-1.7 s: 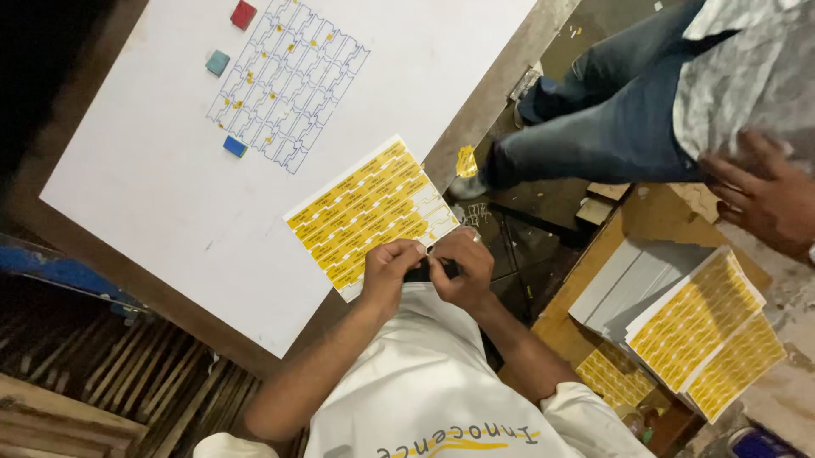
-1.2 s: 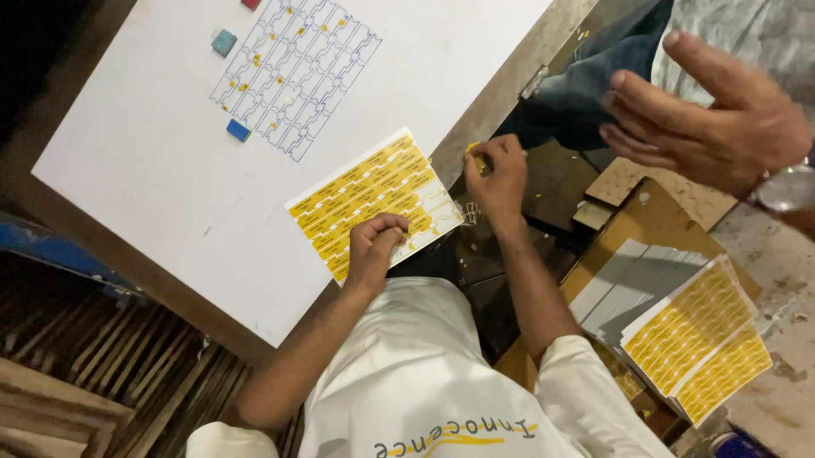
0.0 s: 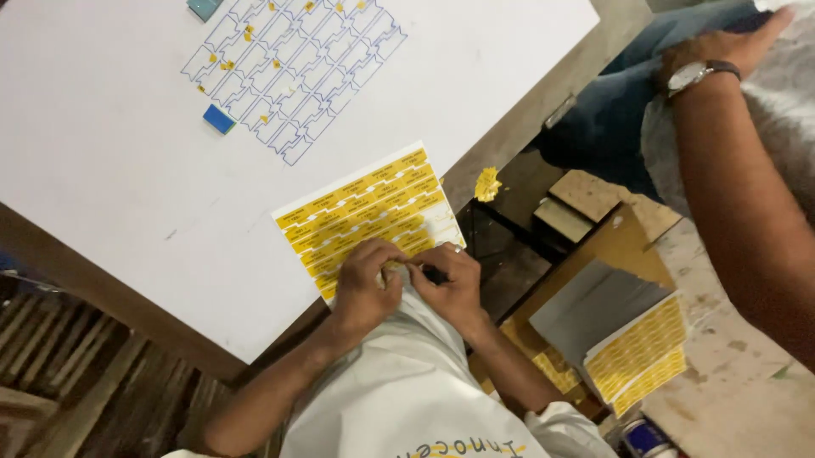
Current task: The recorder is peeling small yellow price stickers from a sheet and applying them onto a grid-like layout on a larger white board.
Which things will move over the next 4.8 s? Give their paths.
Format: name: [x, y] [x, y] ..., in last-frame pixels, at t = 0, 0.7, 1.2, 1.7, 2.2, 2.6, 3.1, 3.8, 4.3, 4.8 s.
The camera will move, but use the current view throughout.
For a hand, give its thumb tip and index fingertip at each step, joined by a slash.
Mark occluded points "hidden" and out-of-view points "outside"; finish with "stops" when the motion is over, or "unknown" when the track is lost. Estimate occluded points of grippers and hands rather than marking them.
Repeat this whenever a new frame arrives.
sheet of yellow price stickers: [369, 226] [371, 205] [405, 144] [352, 85] [340, 64] [301, 41] [290, 35] [262, 18] [267, 31] [270, 42]
left hand: [394, 270]/[400, 257] [303, 217]/[280, 191] [324, 180]/[285, 107] [254, 87]/[244, 85] [222, 73]/[214, 79] [359, 113]/[337, 80] [404, 96]/[360, 32] [336, 61]/[327, 0] [357, 53]/[356, 18] [351, 64]/[361, 21]
right hand: [413, 264]/[417, 257] [454, 223]/[452, 219] [509, 168]/[510, 167] [450, 86]/[450, 83] [436, 61]/[436, 61] [424, 70]/[431, 59] [432, 74]/[435, 74] [381, 8]/[380, 15] [377, 13]/[377, 17] [373, 14]/[371, 17]

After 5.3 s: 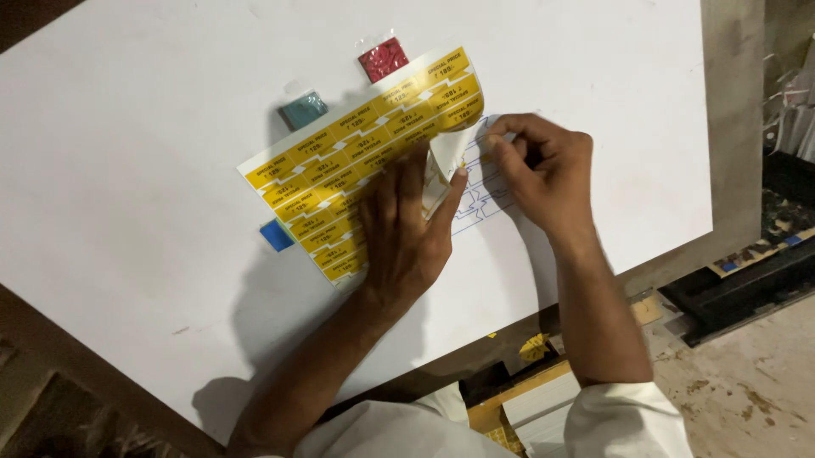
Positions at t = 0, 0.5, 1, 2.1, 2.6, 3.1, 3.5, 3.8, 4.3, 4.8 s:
sheet of yellow price stickers: [365, 163] [380, 149] [395, 156] [365, 364] [358, 363] [357, 365] [353, 366] [352, 370] [354, 375] [350, 380]
left hand: [441, 193]/[463, 166] [444, 196]/[451, 190] [467, 244]/[461, 234] [421, 415]/[429, 406] [425, 400]/[433, 396] [427, 406]/[431, 400] [424, 409]/[429, 404] [423, 398]/[429, 397] [423, 397]/[427, 395] [421, 389]/[424, 388]
right hand: [490, 142]/[484, 135] [496, 134]/[510, 117] [558, 305]/[558, 307] [422, 384]/[427, 367] [417, 385]/[418, 366] [416, 384]/[417, 365] [411, 386]/[414, 369] [414, 389]/[416, 371] [417, 385]/[423, 374] [420, 391]/[427, 386]

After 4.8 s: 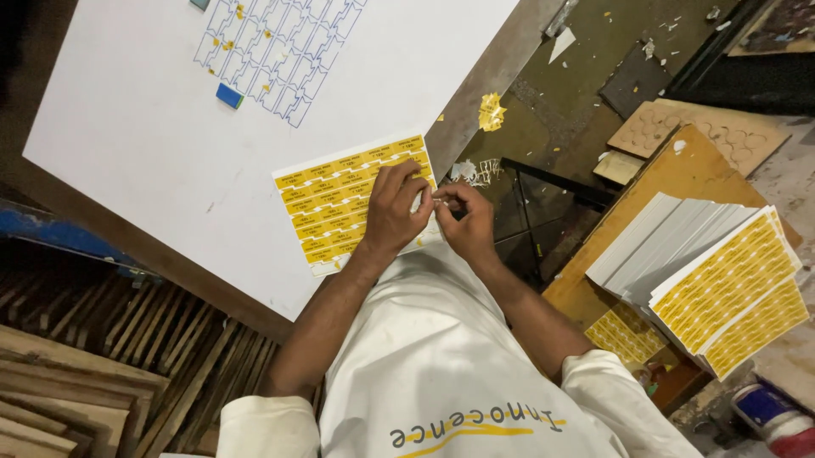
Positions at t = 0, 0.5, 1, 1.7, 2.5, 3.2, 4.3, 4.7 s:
small yellow price sticker: hidden hidden [426, 190] [472, 125] [478, 110] stops
left hand: [426, 190]/[424, 183] [421, 192]/[418, 181] [426, 198]/[415, 164] [426, 201]/[416, 168] [423, 189]/[423, 173] [429, 195]/[433, 184] [417, 192]/[416, 185] [427, 197]/[420, 171]
right hand: [436, 203]/[439, 194] [438, 195]/[433, 180] [433, 187]/[439, 183] [495, 124]/[499, 132] [460, 179]/[460, 178] [438, 201]/[436, 195] [442, 189]/[457, 183] [433, 190]/[440, 185]

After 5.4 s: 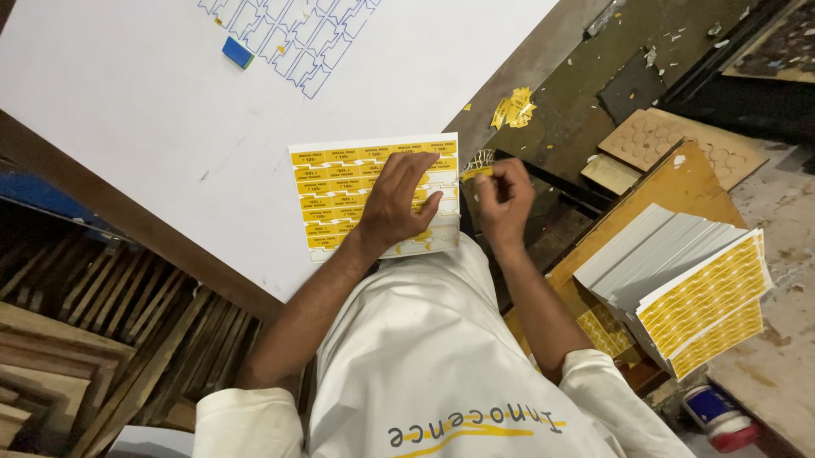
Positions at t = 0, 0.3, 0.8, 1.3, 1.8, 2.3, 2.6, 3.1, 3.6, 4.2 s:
sheet of yellow price stickers: [378, 198] [382, 199] [376, 195] [366, 174] [360, 181] [339, 190] stops
small yellow price sticker: [476, 173] [489, 159] [462, 175] [437, 206] [434, 207] [429, 206] [429, 210] [474, 121] [468, 110] [468, 110]
left hand: [437, 194]/[435, 154] [432, 190]/[436, 170] [449, 174]/[451, 164] [430, 207]/[425, 199] [430, 211]/[426, 204] [425, 206]/[422, 202] [424, 200]/[423, 198] [392, 188]/[401, 181] [394, 202]/[404, 195] [393, 200]/[408, 189]
right hand: [483, 175]/[486, 178] [497, 157]/[499, 165] [467, 173]/[477, 167] [444, 210]/[449, 205] [441, 213]/[442, 202] [435, 205]/[438, 198] [437, 202]/[436, 209] [478, 119]/[484, 101] [424, 208]/[423, 194] [423, 192]/[418, 192]

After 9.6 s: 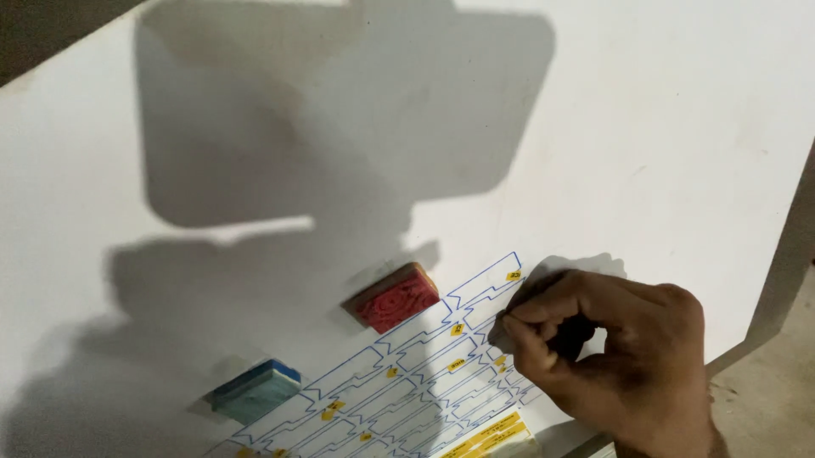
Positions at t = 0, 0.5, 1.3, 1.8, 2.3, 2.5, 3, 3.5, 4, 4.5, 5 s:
sheet of yellow price stickers: hidden hidden [418, 457] [426, 457] outside outside [436, 392] [446, 352] [456, 343] [437, 347] [438, 349]
right hand: [513, 327]/[527, 323] [511, 304]/[560, 295] [468, 345]/[545, 328] [517, 303]/[555, 324] [568, 298]/[584, 303] [616, 342]/[621, 338] [574, 366]/[600, 355] [541, 349]/[601, 310] [550, 309]/[610, 272] [548, 304]/[573, 291] [546, 306]/[576, 286]

